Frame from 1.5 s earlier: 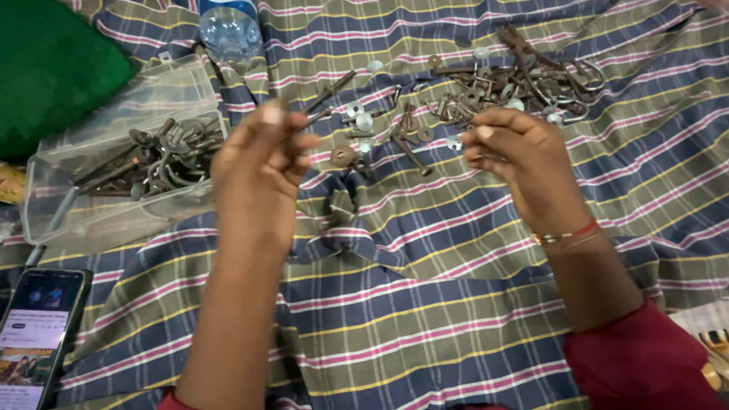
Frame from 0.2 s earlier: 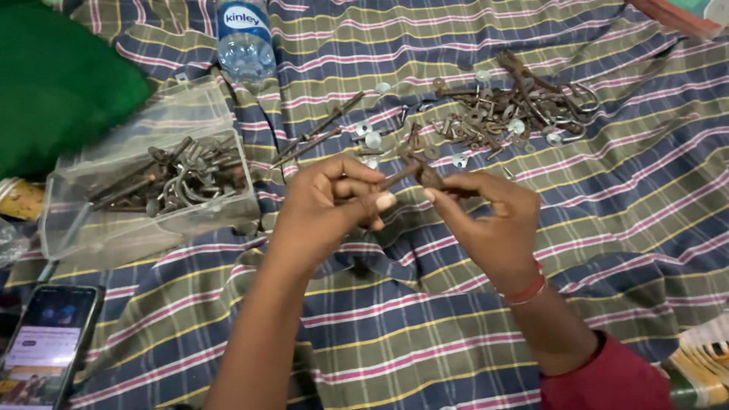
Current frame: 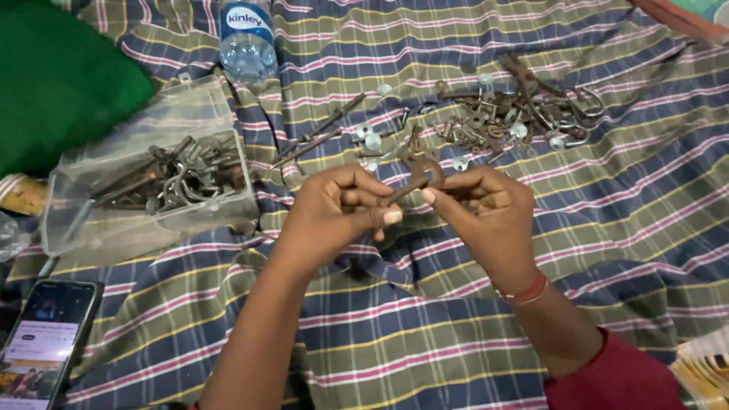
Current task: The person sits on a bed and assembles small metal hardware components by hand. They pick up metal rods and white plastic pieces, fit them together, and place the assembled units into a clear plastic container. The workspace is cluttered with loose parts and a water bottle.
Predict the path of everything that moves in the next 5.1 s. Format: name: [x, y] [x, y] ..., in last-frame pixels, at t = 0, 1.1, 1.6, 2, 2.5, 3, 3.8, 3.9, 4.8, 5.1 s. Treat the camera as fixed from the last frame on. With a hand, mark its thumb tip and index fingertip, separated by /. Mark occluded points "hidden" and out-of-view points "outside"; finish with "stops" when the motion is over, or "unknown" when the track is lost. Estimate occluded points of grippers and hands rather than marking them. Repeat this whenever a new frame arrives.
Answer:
rusty bolt: [403, 191] [374, 207] [403, 237] [402, 198] [412, 208] [404, 200] [400, 207] [401, 211] [405, 208] [394, 185]
large rusty washer: [427, 173] [397, 213] [389, 217] [390, 209] [396, 209] [404, 197] [400, 211] [401, 213] [406, 213] [392, 194]
left hand: [393, 215]/[385, 196] [390, 206]/[388, 188] [401, 186]/[387, 186] [393, 209]/[398, 195] [396, 205]/[398, 195] [394, 189]/[404, 199] [385, 211]/[395, 209] [386, 213]/[398, 209] [388, 209]/[401, 208] [375, 194]/[385, 190]
right hand: [429, 192]/[438, 184] [420, 233]/[416, 225] [412, 230]/[415, 227] [396, 227]/[406, 212] [398, 228]/[405, 179] [419, 195]/[414, 183] [543, 130]/[546, 123] [521, 139]/[524, 126] [481, 155]/[490, 131] [456, 158]/[457, 144]

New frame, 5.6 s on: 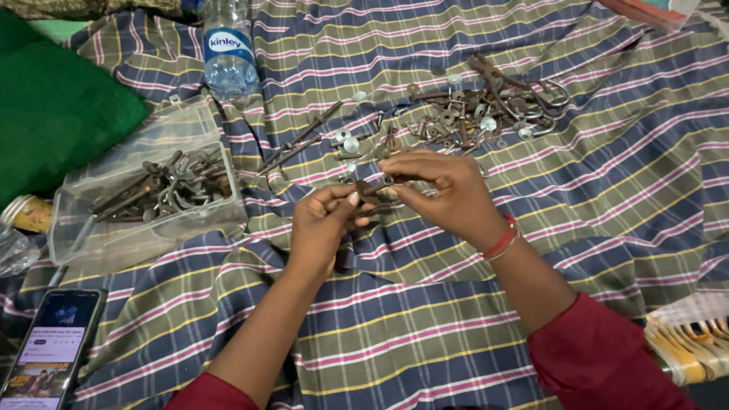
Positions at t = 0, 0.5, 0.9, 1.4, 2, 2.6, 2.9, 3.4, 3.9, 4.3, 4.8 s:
rusty bolt: [374, 190] [374, 191] [376, 192] [376, 191] [363, 227] [361, 215] [357, 217] [361, 216] [356, 225] [356, 219] [363, 206]
large rusty washer: [366, 192] [366, 194] [367, 196] [366, 196] hidden hidden hidden hidden [340, 228] [340, 223] [350, 206]
small hex nut: [388, 180] [389, 186] [394, 187] [393, 186] [367, 230] [372, 217] [371, 217] [370, 219] [369, 220] [372, 213] [374, 205]
left hand: [354, 196]/[362, 188] [356, 199]/[361, 190] [356, 200]/[360, 190] [358, 200]/[359, 191] [365, 197]/[372, 235] [348, 184]/[349, 210] [343, 183]/[342, 204] [358, 183]/[351, 206] [341, 179]/[339, 216] [324, 168]/[346, 213] [334, 181]/[361, 199]
right hand: [393, 190]/[387, 167] [398, 194]/[388, 175] [398, 191]/[395, 176] [394, 193]/[396, 177] [363, 243]/[374, 222] [361, 228]/[389, 223] [366, 211]/[379, 246] [361, 227]/[376, 216] [363, 230]/[366, 217] [367, 221]/[375, 212] [377, 202]/[378, 206]

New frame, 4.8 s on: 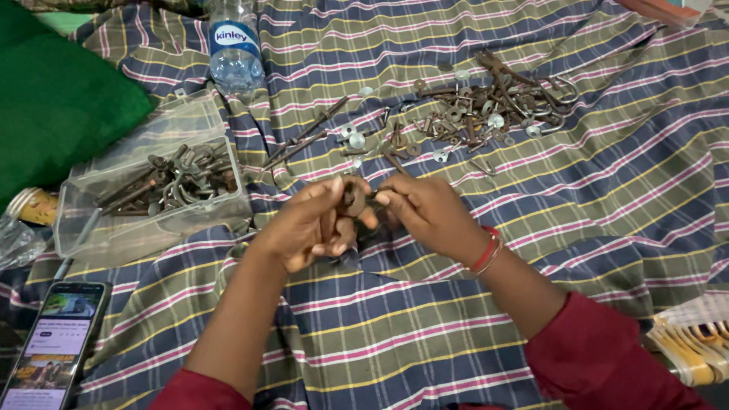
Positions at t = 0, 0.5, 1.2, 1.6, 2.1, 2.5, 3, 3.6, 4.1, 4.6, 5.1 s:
rusty bolt: [366, 200] [379, 201] [381, 211] [377, 214] [375, 199] [378, 200] [377, 193] [381, 200] [381, 204] [390, 217] [381, 211]
large rusty washer: [353, 200] [359, 211] [362, 220] [358, 219] [361, 207] [363, 207] [354, 203] [356, 210] [357, 214] [368, 228] [356, 219]
small hex nut: [377, 199] [391, 198] [388, 207] [386, 212] [391, 192] [394, 190] [398, 188] [402, 196] [399, 200] [407, 214] [402, 204]
left hand: [336, 175]/[364, 193] [351, 205]/[371, 211] [358, 216]/[373, 223] [348, 215]/[363, 218] [351, 195]/[365, 197] [353, 198]/[367, 196] [341, 198]/[355, 193] [346, 204]/[361, 203] [344, 206]/[364, 212] [360, 219]/[377, 227] [344, 216]/[361, 219]
right hand: [380, 197]/[381, 201] [389, 208]/[388, 193] [392, 190]/[405, 224] [388, 206]/[386, 209] [388, 196]/[377, 191] [404, 188]/[385, 188] [397, 197]/[406, 183] [402, 202]/[401, 188] [403, 201]/[396, 190] [405, 184]/[406, 215] [406, 206]/[398, 193]

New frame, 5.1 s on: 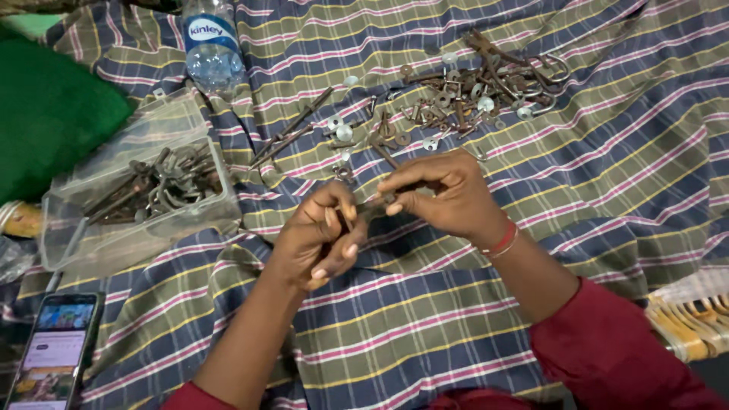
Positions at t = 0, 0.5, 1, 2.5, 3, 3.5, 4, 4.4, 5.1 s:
left hand: [329, 215]/[347, 217] [326, 213]/[343, 211] [318, 213]/[333, 207] [326, 214]/[347, 216] [317, 215]/[335, 209] [322, 211]/[341, 213] [330, 213]/[351, 220] stops
right hand: [393, 201]/[384, 187] [391, 204]/[386, 189] [387, 193]/[387, 179] [379, 210]/[385, 210] [380, 203]/[377, 182] [376, 211]/[372, 189] [377, 214]/[377, 198] [381, 212]/[379, 211] [385, 205]/[399, 225]

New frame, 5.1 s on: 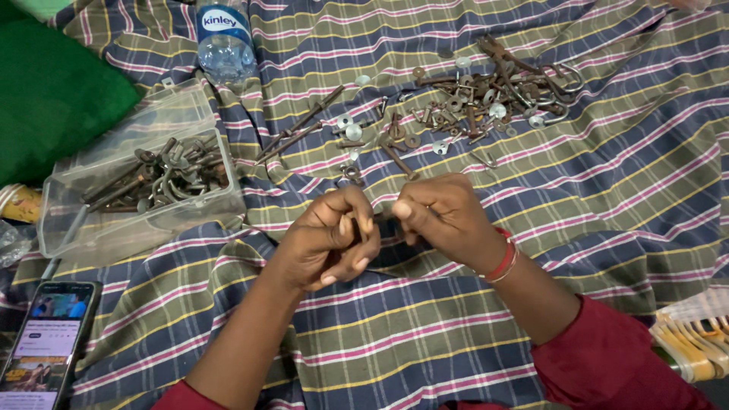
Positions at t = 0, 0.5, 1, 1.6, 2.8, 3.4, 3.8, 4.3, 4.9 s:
rusty bolt: [380, 216] [379, 214] [376, 215] [377, 212] [380, 204] [372, 199] [371, 206] [381, 211] [376, 196]
large rusty washer: [355, 228] [351, 225] [350, 224] [357, 223] [364, 217] [352, 207] [349, 209] [369, 215] [360, 205]
small hex nut: [401, 209] [402, 209] [401, 209] [396, 205] hidden hidden hidden hidden [390, 191]
left hand: [346, 218]/[363, 226] [341, 218]/[358, 222] [339, 216]/[358, 220] [346, 215]/[365, 223] [358, 208]/[370, 217] [348, 196]/[360, 204] [342, 188]/[361, 204] [366, 200]/[377, 211] [346, 195]/[363, 196]
right hand: [398, 206]/[410, 227] [423, 212]/[399, 194] [404, 223]/[403, 198] [388, 210]/[390, 197] [397, 192]/[403, 214] [390, 181]/[382, 215] [387, 191]/[372, 216] [388, 211]/[389, 220] [393, 190]/[384, 176]

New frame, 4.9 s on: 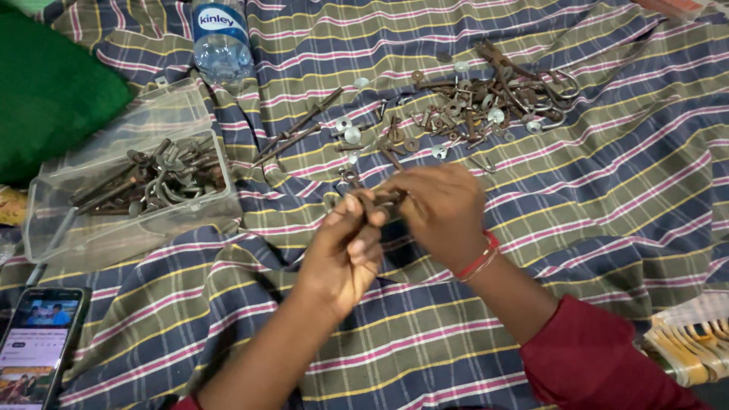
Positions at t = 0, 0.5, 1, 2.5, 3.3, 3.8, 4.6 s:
rusty bolt: [380, 199] [373, 202] [345, 186] [307, 173] [311, 165] [323, 177] [363, 189]
large rusty washer: [363, 207] [356, 209] [332, 195] [289, 180] [294, 170] [310, 185] [333, 202]
left hand: [350, 197]/[367, 199] [345, 201]/[361, 198] [317, 183]/[337, 184] [267, 169]/[293, 163] [271, 164]/[296, 159] [289, 172]/[315, 173] [309, 191]/[337, 198]
right hand: [397, 194]/[390, 180] [394, 202]/[391, 195] [459, 133]/[442, 151] [456, 198]/[436, 166] [505, 160]/[489, 117] [471, 118]/[474, 110] [452, 162]/[452, 149]

